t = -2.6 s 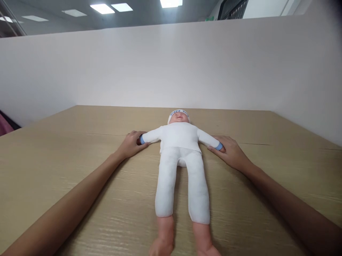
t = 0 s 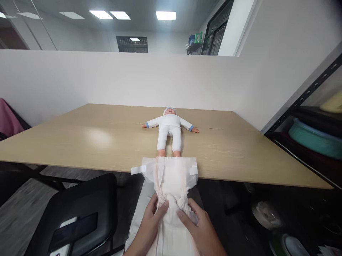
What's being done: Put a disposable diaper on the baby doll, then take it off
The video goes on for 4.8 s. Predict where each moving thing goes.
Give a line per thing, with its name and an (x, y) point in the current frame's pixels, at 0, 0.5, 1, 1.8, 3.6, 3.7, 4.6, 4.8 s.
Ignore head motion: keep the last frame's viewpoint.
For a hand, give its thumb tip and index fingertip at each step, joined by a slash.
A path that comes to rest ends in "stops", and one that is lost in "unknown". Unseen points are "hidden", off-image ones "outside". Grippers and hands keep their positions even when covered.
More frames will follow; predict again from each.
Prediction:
baby doll in white outfit: (170, 127) (170, 127) (170, 127) (169, 127) (167, 118) (167, 118) (167, 128) (167, 128)
white disposable diaper: (171, 199) (170, 193) (168, 183) (169, 178) hidden (167, 149) (167, 146) (167, 146)
right hand: (178, 210)/(177, 207) (181, 199)/(183, 185) (162, 180)/(161, 163) (161, 180)/(161, 163) unknown

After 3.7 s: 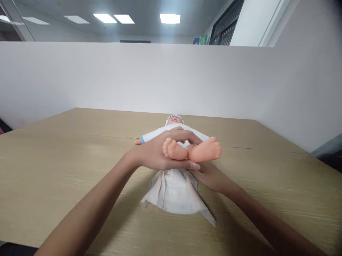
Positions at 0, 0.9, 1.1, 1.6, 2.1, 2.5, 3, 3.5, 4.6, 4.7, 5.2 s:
baby doll in white outfit: (177, 141) (175, 151) stops
white disposable diaper: (175, 191) (176, 189) (176, 189) (177, 192) (178, 164) (175, 150) (174, 150) (173, 155) (175, 162) stops
left hand: (200, 171)/(202, 154) (141, 203)/(163, 192) (140, 200)/(164, 193) (160, 221)/(167, 195) (166, 153)/(169, 153) (169, 130)/(167, 137) (167, 131)/(162, 141) (164, 135)/(167, 144) (200, 149)/(195, 146) (199, 153)/(192, 147) (197, 159)/(192, 149)
right hand: (189, 163)/(183, 160) (212, 194)/(195, 192) (209, 194)/(194, 192) (200, 211)/(192, 188) (197, 162)/(194, 163) (188, 138)/(185, 141) (193, 137)/(194, 133) (186, 149)/(181, 137) (197, 158)/(204, 161) (197, 158)/(204, 162) (196, 146)/(201, 156)

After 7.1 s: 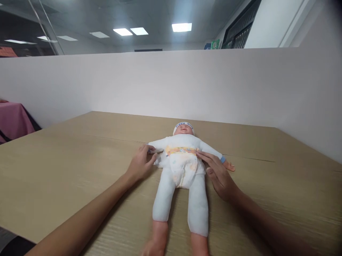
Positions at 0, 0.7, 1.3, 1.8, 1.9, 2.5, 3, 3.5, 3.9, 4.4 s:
left hand: (157, 154)/(155, 152) (156, 155)/(149, 163) (159, 148)/(152, 159) (173, 143)/(167, 154) (176, 143)/(171, 155) (176, 153)/(175, 147) (176, 154)/(177, 150) (170, 152)/(170, 150) (176, 198)/(170, 194) (179, 184)/(171, 189)
right hand: (207, 169)/(198, 154) (169, 150)/(163, 140) (164, 158)/(171, 165) (176, 140)/(181, 149) (177, 141)/(184, 151) (175, 147)/(180, 154) (177, 152)/(182, 154) (187, 155)/(187, 157) (195, 198)/(196, 202) (189, 195)/(189, 195)

